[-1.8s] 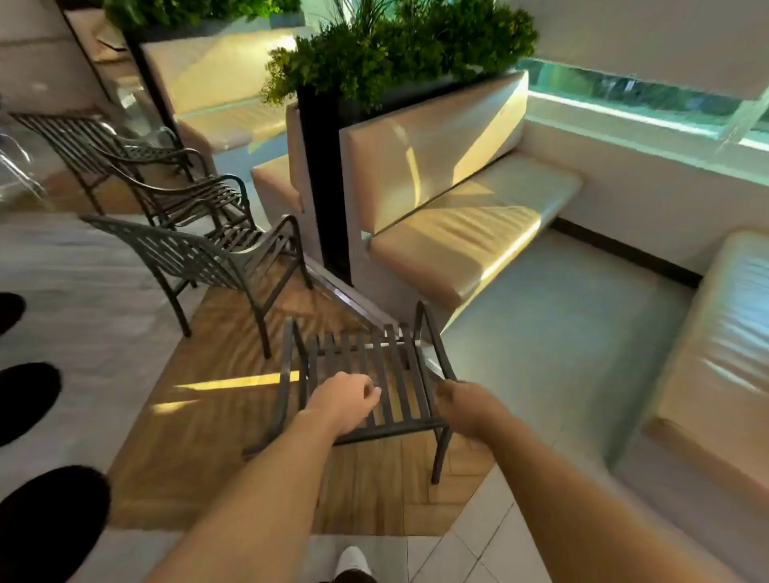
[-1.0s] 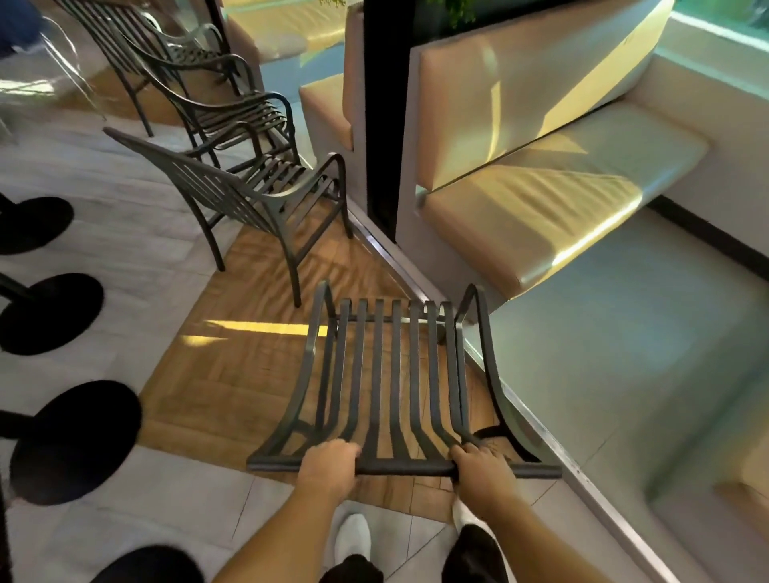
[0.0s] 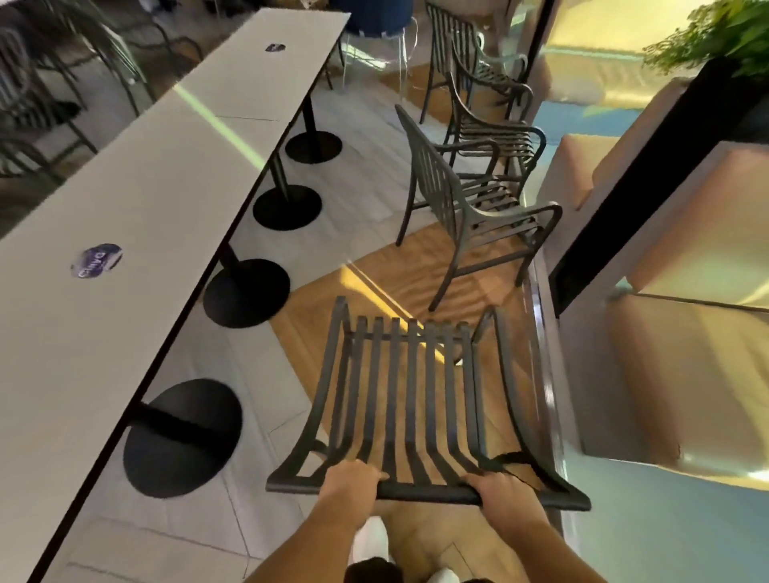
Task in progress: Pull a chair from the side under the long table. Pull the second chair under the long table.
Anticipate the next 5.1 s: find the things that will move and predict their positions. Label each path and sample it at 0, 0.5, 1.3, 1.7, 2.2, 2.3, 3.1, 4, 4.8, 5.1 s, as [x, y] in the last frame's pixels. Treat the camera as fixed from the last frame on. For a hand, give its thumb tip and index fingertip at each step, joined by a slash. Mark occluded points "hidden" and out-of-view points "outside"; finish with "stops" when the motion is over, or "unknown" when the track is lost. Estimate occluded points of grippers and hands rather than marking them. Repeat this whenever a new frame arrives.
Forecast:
dark slatted metal armchair: [411, 409] [364, 383] [303, 470] [269, 473] [259, 470] [253, 469] [288, 369] stops
dark slatted metal armchair: [475, 210] [475, 210] [475, 210] [475, 210] [475, 210] [475, 210] [475, 210] [471, 133] [460, 149] [460, 149]
left hand: [374, 483]/[388, 463] [353, 468]/[357, 449] [354, 558]/[354, 525] [319, 547]/[320, 521] [333, 492]/[319, 502] [315, 465]/[305, 484] [381, 250]/[379, 262] [430, 133]/[426, 139] [417, 137]/[423, 140] [418, 133]/[422, 141]
right hand: [479, 488]/[460, 477] [448, 416]/[428, 421] [391, 419]/[368, 443] [354, 409]/[333, 435] [346, 434]/[318, 418] [337, 432]/[315, 410] [435, 222]/[439, 229] [439, 152]/[451, 165] [436, 165]/[439, 168] [438, 168]/[437, 170]

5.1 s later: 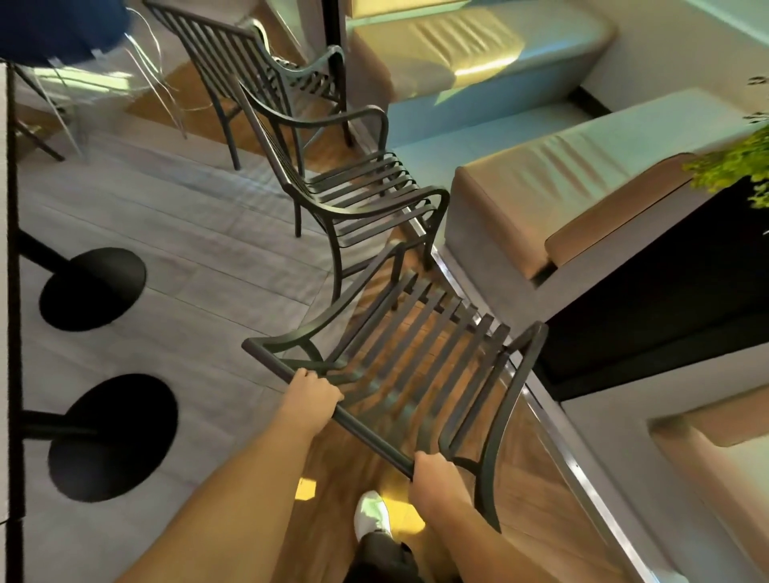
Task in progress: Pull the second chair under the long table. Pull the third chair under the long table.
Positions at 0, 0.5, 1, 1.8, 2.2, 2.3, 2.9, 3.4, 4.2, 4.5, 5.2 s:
dark slatted metal armchair: [408, 373] [402, 392] [391, 471] outside outside outside outside outside outside stops
left hand: [324, 395]/[335, 389] [336, 450]/[341, 443] outside/[395, 582] outside outside outside outside outside outside [288, 520]/[288, 529] [244, 305]/[244, 315]
right hand: [416, 476]/[410, 467] [452, 486]/[447, 485] [503, 515]/[499, 514] [482, 529]/[472, 539] [462, 550]/[459, 564] [449, 568]/[450, 580] outside outside [304, 550]/[326, 534] [330, 391]/[340, 390] [291, 219]/[300, 228]

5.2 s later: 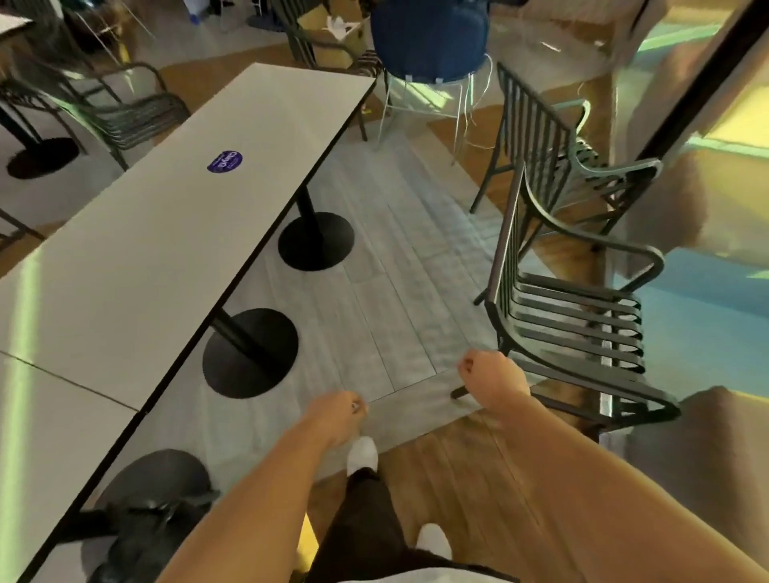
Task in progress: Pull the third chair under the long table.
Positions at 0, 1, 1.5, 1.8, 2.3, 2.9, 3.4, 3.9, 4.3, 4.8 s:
dark slatted metal armchair: [565, 313] [567, 315] [551, 319] [553, 317] [550, 318] [530, 309] [517, 305] [485, 305] [443, 318] [408, 344]
left hand: [365, 406]/[361, 407] [454, 216]/[450, 224] [493, 193]/[519, 196] [511, 198]/[528, 204] [508, 209]/[512, 216] [482, 224]/[484, 231] [467, 247]/[470, 254] [439, 283]/[445, 291] [413, 329]/[421, 332] [415, 397]/[417, 390]
right hand: [465, 360]/[468, 371] [494, 247]/[505, 258] [489, 257]/[499, 266] [491, 266]/[495, 271] [495, 276]/[497, 276] [492, 292]/[500, 286] [509, 320]/[503, 314] [517, 339]/[507, 340] [512, 364]/[495, 360] [519, 368]/[500, 372]

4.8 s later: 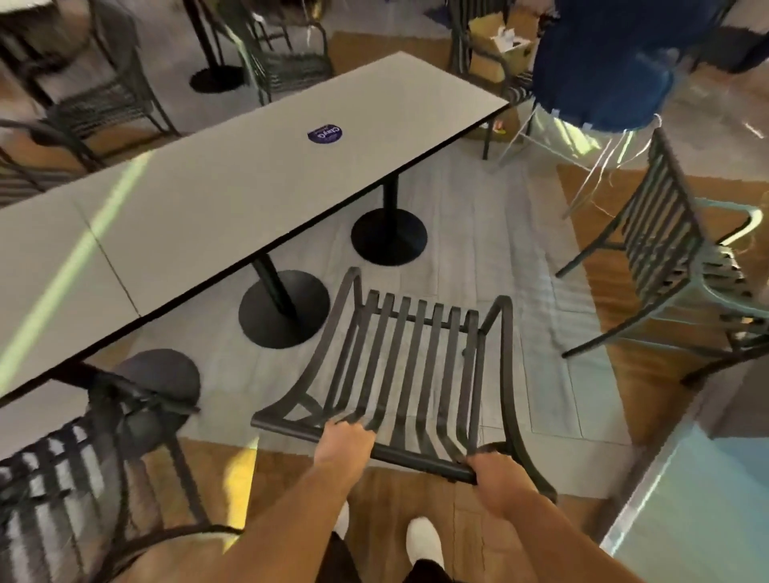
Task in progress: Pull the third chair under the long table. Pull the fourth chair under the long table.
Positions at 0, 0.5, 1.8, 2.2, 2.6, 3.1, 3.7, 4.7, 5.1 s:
dark slatted metal armchair: [406, 379] [342, 409] [282, 370] [278, 364] [368, 304] stops
left hand: [354, 442]/[363, 436] [313, 502]/[320, 487] [285, 441]/[282, 434] [302, 429]/[277, 432] [301, 361]/[295, 369] [431, 301]/[422, 312] [562, 233]/[552, 241] [664, 148]/[657, 156] [672, 166]/[688, 162]
right hand: [478, 476]/[458, 467] [442, 472]/[410, 465] [379, 365]/[351, 369] [353, 396]/[352, 367] [372, 334]/[381, 343] [526, 310]/[532, 319] [652, 253]/[653, 265] [699, 198]/[707, 203] [687, 213]/[697, 218]

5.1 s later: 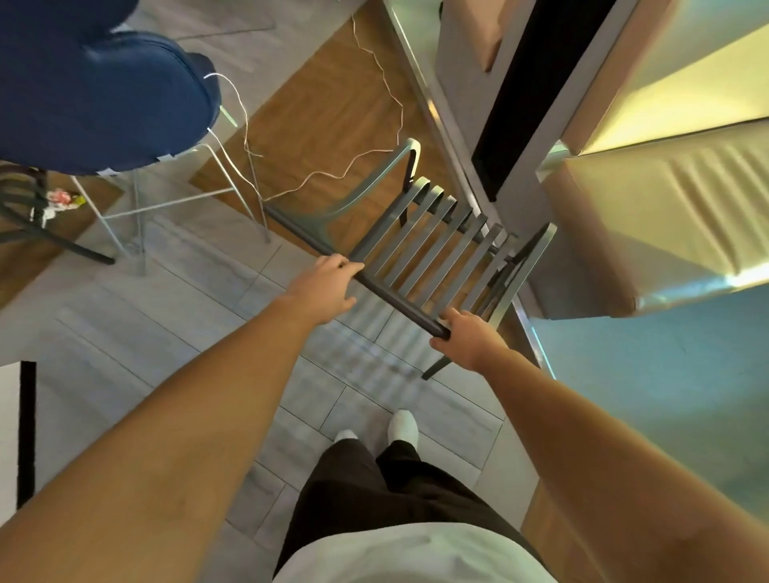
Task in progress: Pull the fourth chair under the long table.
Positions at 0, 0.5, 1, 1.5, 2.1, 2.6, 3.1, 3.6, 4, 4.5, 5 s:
dark slatted metal armchair: [421, 258] [408, 259] [406, 269] [366, 323] [334, 440] [322, 532] [307, 575] [274, 567] [235, 573] outside [209, 564]
left hand: [354, 295]/[357, 261] [338, 271]/[346, 259] [332, 294]/[345, 278] [328, 414]/[339, 400] outside/[357, 554] outside outside outside outside outside outside
right hand: [432, 337]/[438, 317] [435, 339]/[434, 335] [447, 348]/[439, 346] [466, 391]/[457, 391] [477, 451]/[461, 459] [445, 477]/[422, 493] [396, 472]/[380, 505] [341, 452]/[335, 484] [293, 451]/[285, 487] [268, 466]/[249, 494] [197, 505]/[207, 467]

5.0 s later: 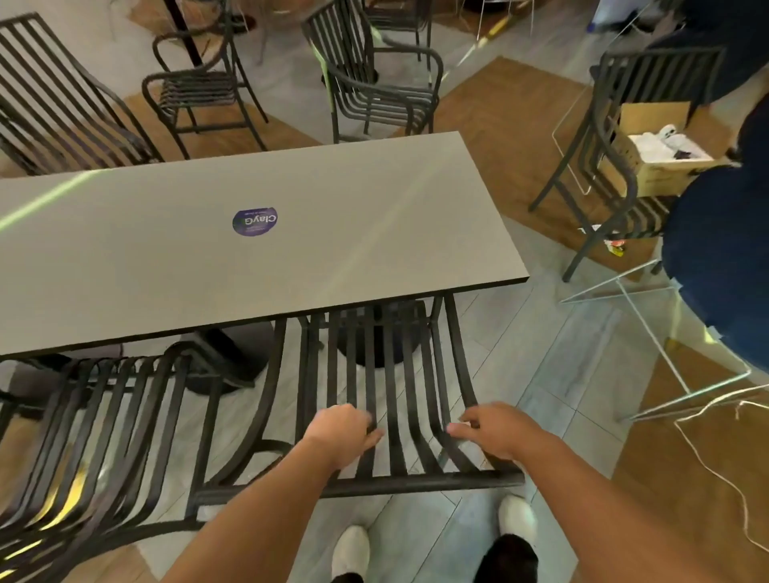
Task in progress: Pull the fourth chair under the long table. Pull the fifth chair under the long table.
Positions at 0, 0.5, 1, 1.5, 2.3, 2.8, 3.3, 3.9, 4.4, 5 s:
left hand: [385, 428]/[364, 434] [486, 359]/[476, 374] [525, 257]/[513, 276] [507, 152]/[497, 171] [482, 90]/[477, 107] [429, 66]/[425, 83] [391, 58]/[388, 73] [325, 56]/[324, 69] [260, 27]/[258, 39] [268, 0]/[268, 11]
right hand: [446, 427]/[461, 422] [576, 350]/[574, 346] [589, 243]/[584, 245] [567, 129]/[572, 137] [511, 80]/[513, 88] [452, 57]/[454, 63] [411, 40]/[414, 46] [344, 32]/[350, 40] [301, 16]/[307, 25] [302, 1]/[319, 5]

